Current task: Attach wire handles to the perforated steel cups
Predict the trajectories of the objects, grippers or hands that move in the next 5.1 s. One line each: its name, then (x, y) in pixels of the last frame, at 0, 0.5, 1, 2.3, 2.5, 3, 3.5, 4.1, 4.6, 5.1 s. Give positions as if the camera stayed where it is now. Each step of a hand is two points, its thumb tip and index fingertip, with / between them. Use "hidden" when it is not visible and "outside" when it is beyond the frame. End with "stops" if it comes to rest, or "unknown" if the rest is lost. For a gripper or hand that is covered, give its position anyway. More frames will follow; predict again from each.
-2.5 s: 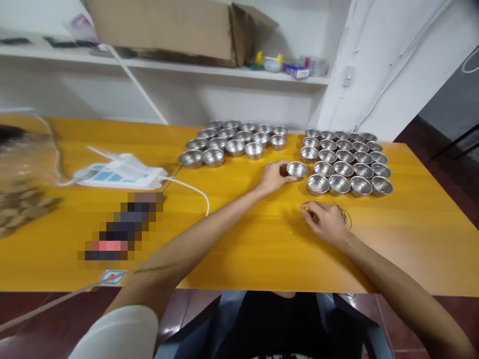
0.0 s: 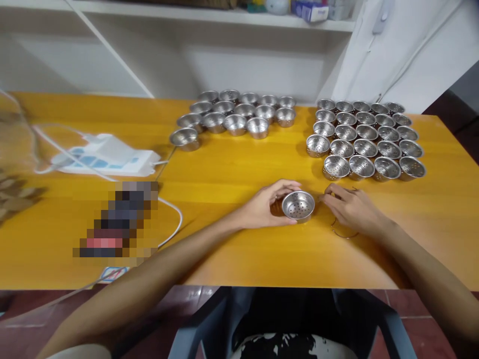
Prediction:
perforated steel cup: (298, 206) (296, 206) (293, 208) (295, 211) stops
curved wire handle: hidden (322, 198) (332, 193) (312, 203) (312, 203) (310, 215) (306, 212) stops
left hand: (297, 225)/(302, 189) (293, 229)/(301, 190) (295, 233)/(304, 193) (299, 230)/(307, 203) (300, 230)/(307, 203) (297, 229)/(304, 203) (297, 223)/(305, 207) stops
right hand: (331, 200)/(323, 202) (325, 200)/(323, 202) (328, 191)/(325, 192) (306, 203)/(313, 209) (305, 204)/(313, 208) (308, 211)/(305, 205) (299, 220)/(307, 218) (304, 229)/(302, 229) (320, 218)/(313, 229) (310, 219)/(305, 227)

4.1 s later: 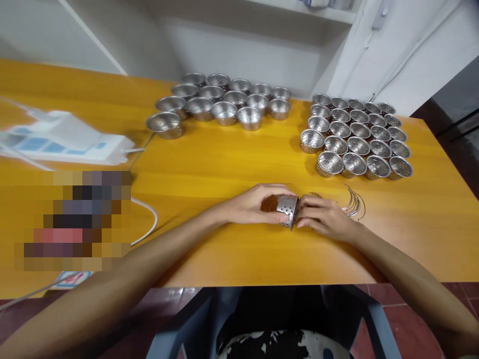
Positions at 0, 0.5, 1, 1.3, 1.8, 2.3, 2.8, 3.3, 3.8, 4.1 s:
perforated steel cup: (287, 210) (285, 210) (287, 210) (286, 209) (285, 209) (286, 210) (286, 209) (287, 213) (293, 219) (284, 172)
left hand: (289, 223)/(299, 204) (289, 220)/(297, 205) (291, 220)/(298, 206) (287, 212)/(299, 196) (287, 207)/(298, 199) (287, 207)/(299, 199) (285, 205)/(297, 196) (287, 208)/(296, 200) (285, 229)/(301, 199) (285, 186)/(280, 158)
right hand: (297, 226)/(294, 227) (314, 216)/(305, 227) (304, 216)/(297, 224) (298, 219)/(302, 227) (294, 219)/(306, 228) (295, 219)/(305, 230) (302, 209)/(300, 215) (302, 207)/(297, 210) (298, 203)/(295, 197) (313, 200)/(305, 202)

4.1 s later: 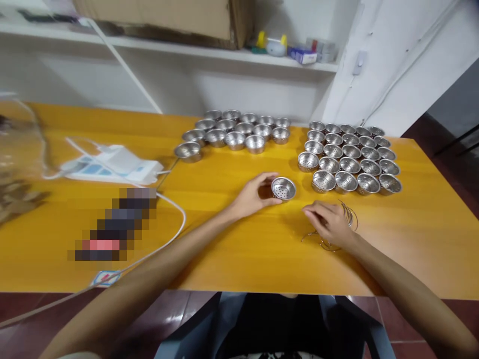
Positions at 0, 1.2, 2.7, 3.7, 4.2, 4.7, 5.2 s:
perforated steel cup: (283, 188) (302, 176) stops
perforated steel cup: (189, 152) (189, 152) (251, 164) (280, 189) (286, 197) (281, 198) (283, 201)
curved wire handle: hidden hidden hidden (307, 225) (307, 214) stops
left hand: (284, 201)/(280, 176) (286, 176)/(280, 157) (260, 167)/(252, 155) (286, 199)/(287, 176) (293, 210)/(293, 187) (287, 216)/(292, 188) (286, 218)/(293, 191)
right hand: (307, 213)/(301, 215) (302, 223)/(298, 224) (339, 245)/(331, 208) (312, 224)/(310, 230) (312, 214)/(310, 214) (306, 203)/(305, 202) (312, 198)/(311, 199)

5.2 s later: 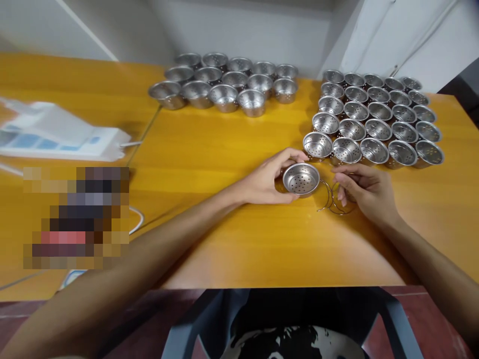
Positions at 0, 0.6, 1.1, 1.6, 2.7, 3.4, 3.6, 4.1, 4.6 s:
curved wire handle: (329, 193) (327, 191) (320, 186) (321, 186) (322, 187) (319, 187) (321, 185) (321, 181) (318, 182)
right hand: (334, 175)/(331, 175) (339, 182)/(335, 182) (325, 188)/(321, 189) (325, 185)/(320, 187) (325, 185)/(321, 185) (321, 182)/(321, 187) (325, 181)/(322, 195) (323, 176)/(328, 197) (315, 184)/(333, 200)

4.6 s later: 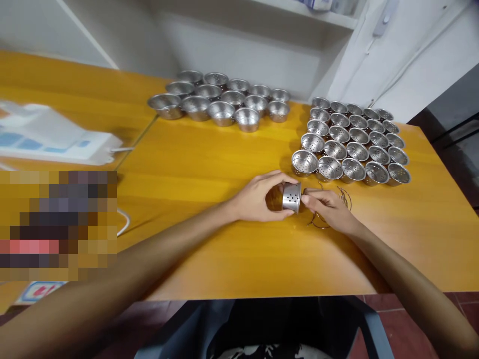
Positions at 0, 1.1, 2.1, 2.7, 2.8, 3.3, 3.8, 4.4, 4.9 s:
perforated steel cup: (292, 197) (298, 212) (302, 96) (302, 105) stops
perforated steel cup: (280, 96) (280, 96) hidden hidden (278, 99) (276, 117) (266, 153) (265, 171) (282, 190)
perforated steel cup: (278, 111) (278, 111) hidden hidden hidden hidden hidden (221, 168) (227, 171)
curved wire handle: (304, 195) (308, 205) hidden hidden hidden hidden hidden hidden hidden
left hand: (290, 211)/(297, 187) (294, 226)/(307, 197) (301, 109)/(295, 86) (297, 118)/(287, 95) (291, 117)/(282, 102) (282, 131)/(275, 118) (264, 169)/(267, 157) (268, 183)/(266, 178) (283, 203)/(281, 190)
right hand: (300, 197)/(316, 212) (300, 201)/(311, 197) (306, 220)/(311, 233) (303, 218)/(308, 232) (303, 218)/(308, 231) (306, 216)/(309, 228) (310, 206)/(304, 198) (315, 204)/(307, 202) (311, 207)/(304, 203)

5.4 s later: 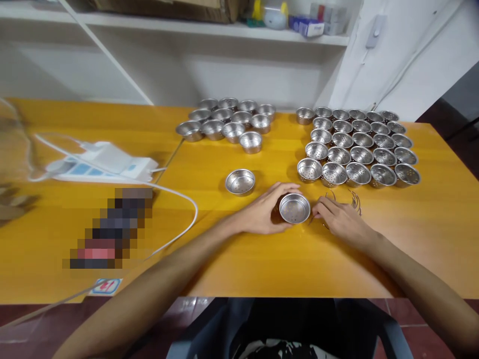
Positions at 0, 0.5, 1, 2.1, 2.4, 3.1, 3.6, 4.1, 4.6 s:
curved wire handle: hidden (324, 208) (322, 215) (313, 208) (311, 208) (308, 222) (305, 216) (306, 210) (305, 211)
left hand: (292, 226)/(300, 190) (289, 223)/(295, 189) (293, 227)/(296, 188) (300, 232)/(306, 203) (300, 233)/(307, 203) (298, 233)/(301, 204) (298, 230)/(302, 203) (298, 207)/(305, 201) (298, 199)/(305, 202)
right hand: (319, 213)/(316, 216) (333, 208)/(320, 215) (326, 204)/(316, 203) (313, 205)/(314, 206) (310, 205)/(312, 206) (311, 228)/(304, 211) (305, 223)/(305, 225) (311, 207)/(313, 224) (306, 214)/(310, 230)

